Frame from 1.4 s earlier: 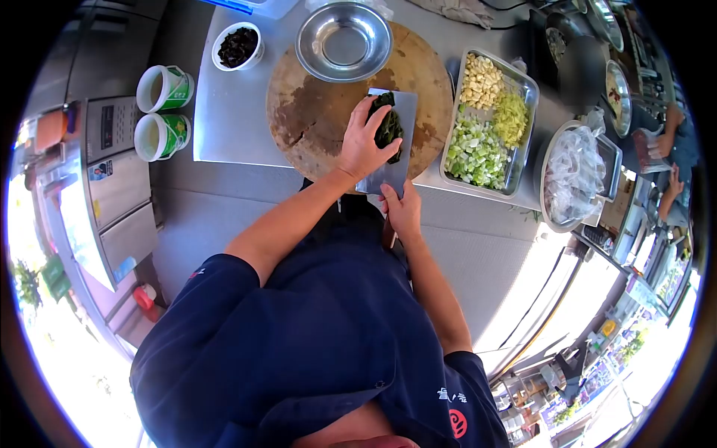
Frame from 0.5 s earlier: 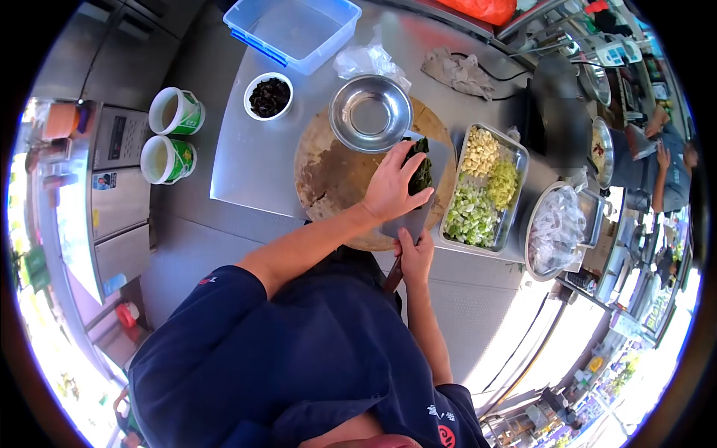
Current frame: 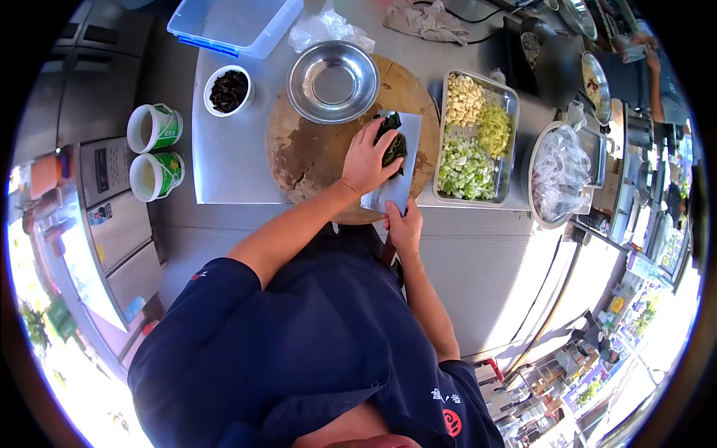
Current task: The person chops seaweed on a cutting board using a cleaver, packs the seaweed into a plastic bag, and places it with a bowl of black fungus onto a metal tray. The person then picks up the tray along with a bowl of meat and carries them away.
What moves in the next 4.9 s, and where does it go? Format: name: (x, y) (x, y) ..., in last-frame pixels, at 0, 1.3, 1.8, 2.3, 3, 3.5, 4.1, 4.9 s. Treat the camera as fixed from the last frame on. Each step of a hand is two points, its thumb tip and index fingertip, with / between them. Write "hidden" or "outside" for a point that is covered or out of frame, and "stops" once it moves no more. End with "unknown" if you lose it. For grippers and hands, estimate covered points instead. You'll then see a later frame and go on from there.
cleaver: (399, 174) (417, 133) (410, 132) stops
chopped dark green seaweed: (392, 143) (351, 144) stops
clear plastic bag: (325, 30) (325, 30) (325, 30) (340, 7) (335, 103) (353, 147) (387, 216) (324, 208)
left hand: (400, 159)/(394, 129) (327, 100)/(331, 92) (339, 23)/(348, 22) outside/(331, 0) (297, 82)/(321, 84) (326, 102)/(330, 100) (340, 176)/(315, 165) (290, 185)/(287, 188)
right hand: (389, 202)/(393, 210) (413, 186)/(408, 161) (409, 194)/(413, 174) (421, 176)/(424, 159) (383, 104)/(382, 100) (410, 143)/(396, 161) (418, 197)/(418, 208) (359, 186)/(366, 192)

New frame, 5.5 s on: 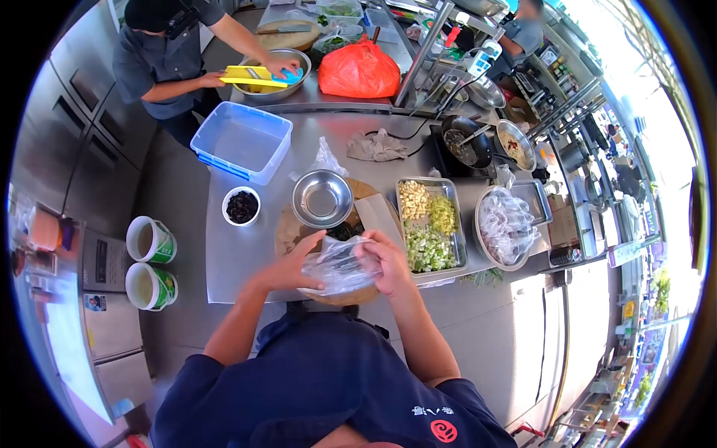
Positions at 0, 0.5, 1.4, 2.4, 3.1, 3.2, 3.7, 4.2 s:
chopped dark green seaweed: (342, 232) (342, 232) (338, 241) (304, 257) stops
clear plastic bag: (338, 265) (285, 278) (309, 259) (303, 262) stops
left hand: (324, 280)/(320, 230) (279, 277)/(280, 270) (296, 261)/(291, 262) (285, 272)/(276, 261) (278, 270)/(274, 259) stops
right hand: (370, 240)/(372, 237) (342, 260)/(354, 231) (332, 233)/(337, 219) (342, 267)/(338, 252) (350, 245)/(354, 240) (337, 242)/(342, 237) (359, 251)/(360, 244) (327, 242)/(328, 240)

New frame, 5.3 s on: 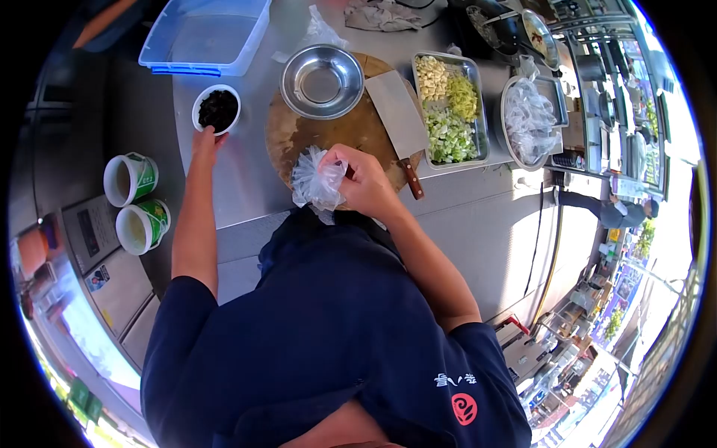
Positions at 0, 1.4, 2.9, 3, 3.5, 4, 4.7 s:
chopped dark green seaweed: hidden hidden (477, 101) (477, 101) (483, 135) (502, 202) (565, 260)
clear plastic bag: (318, 181) (484, 114) (474, 103) (474, 103) (481, 134) (499, 202) (565, 258)
white bowl of black fungus: (216, 110) (457, 106) (471, 124) (471, 124) (476, 149) (504, 225) (545, 288)
metal tray of chopped vegetables: (449, 110) (449, 110) (449, 110) (452, 114) (457, 141) (475, 200) (541, 259)
left hand: (213, 126)/(212, 122) (463, 119)/(460, 109) (462, 148)/(462, 148) (460, 152)/(460, 153) (455, 171)/(453, 171) (466, 200)/(460, 206) (494, 130)/(493, 124)
right hand: (335, 179)/(325, 171) (484, 132)/(486, 128) (458, 158)/(455, 159) (459, 160)/(458, 161) (463, 187)/(464, 186) (480, 259)/(475, 249) (518, 299)/(519, 292)

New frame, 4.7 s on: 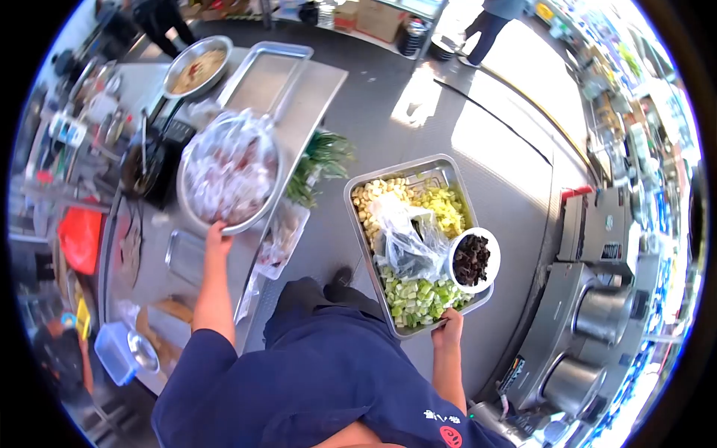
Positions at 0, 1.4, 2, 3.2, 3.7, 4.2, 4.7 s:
chopped dark green seaweed: (412, 241) (594, 109) (608, 115) (625, 103) (627, 93) stops
clear plastic bag: (409, 237) (593, 107) (608, 113) (625, 103) (627, 93) stops
white bowl of black fungus: (473, 260) (603, 145) (615, 144) (630, 121) (631, 109) stops
metal tray of chopped vegetables: (417, 244) (585, 124) (602, 128) (622, 112) (624, 100) stops
large metal bowl of bagged meat: (231, 174) (527, 56) (569, 64) (602, 73) stops
left hand: (224, 222)/(222, 214) (513, 64)/(508, 64) (558, 63)/(556, 64) (598, 70)/(595, 70) stops
right hand: (443, 314)/(441, 299) (586, 159)/(585, 156) (602, 149)/(600, 148) (622, 123)/(622, 123) (625, 112)/(625, 111) stops

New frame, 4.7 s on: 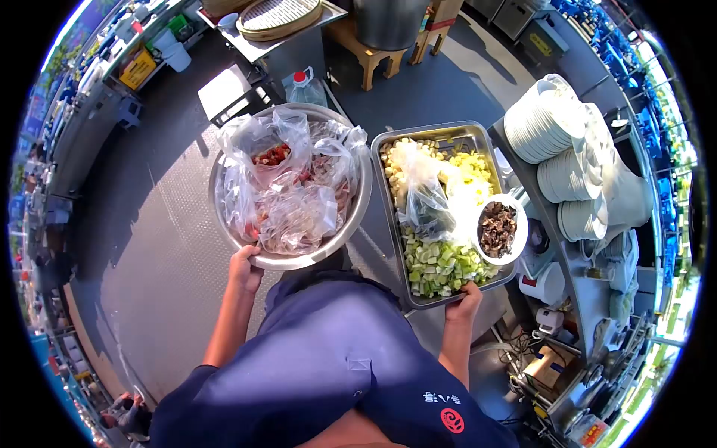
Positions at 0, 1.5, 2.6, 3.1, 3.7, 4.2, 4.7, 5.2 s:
chopped dark green seaweed: (429, 211) (522, 71) (550, 89) (553, 94) (563, 102) (568, 102) (582, 94) (590, 95)
clear plastic bag: (429, 199) (519, 68) (549, 87) (552, 93) (563, 102) (568, 102) (582, 94) (590, 94)
white bowl of black fungus: (499, 230) (546, 94) (563, 106) (566, 110) (576, 114) (580, 115) (593, 104) (600, 105)
metal tray of chopped vegetables: (443, 213) (524, 77) (550, 93) (555, 98) (564, 104) (570, 105) (583, 95) (591, 96)
large metal bowl of bagged meat: (291, 186) (476, 48) (526, 58) (530, 64) (540, 71) (546, 73) (565, 72) (574, 76)
left hand: (256, 248)/(261, 240) (454, 43)/(454, 45) (511, 47)/(511, 48) (517, 52)/(517, 53) (529, 59)/(528, 59) (538, 65)/(536, 66) (560, 66)/(559, 66) (570, 71)/(569, 72)
right hand: (462, 283)/(461, 272) (526, 94)/(526, 93) (544, 94)/(545, 96) (552, 99)/(552, 101) (563, 105)/(562, 108) (571, 110)/(570, 110) (586, 100)/(585, 102) (595, 102)/(594, 102)

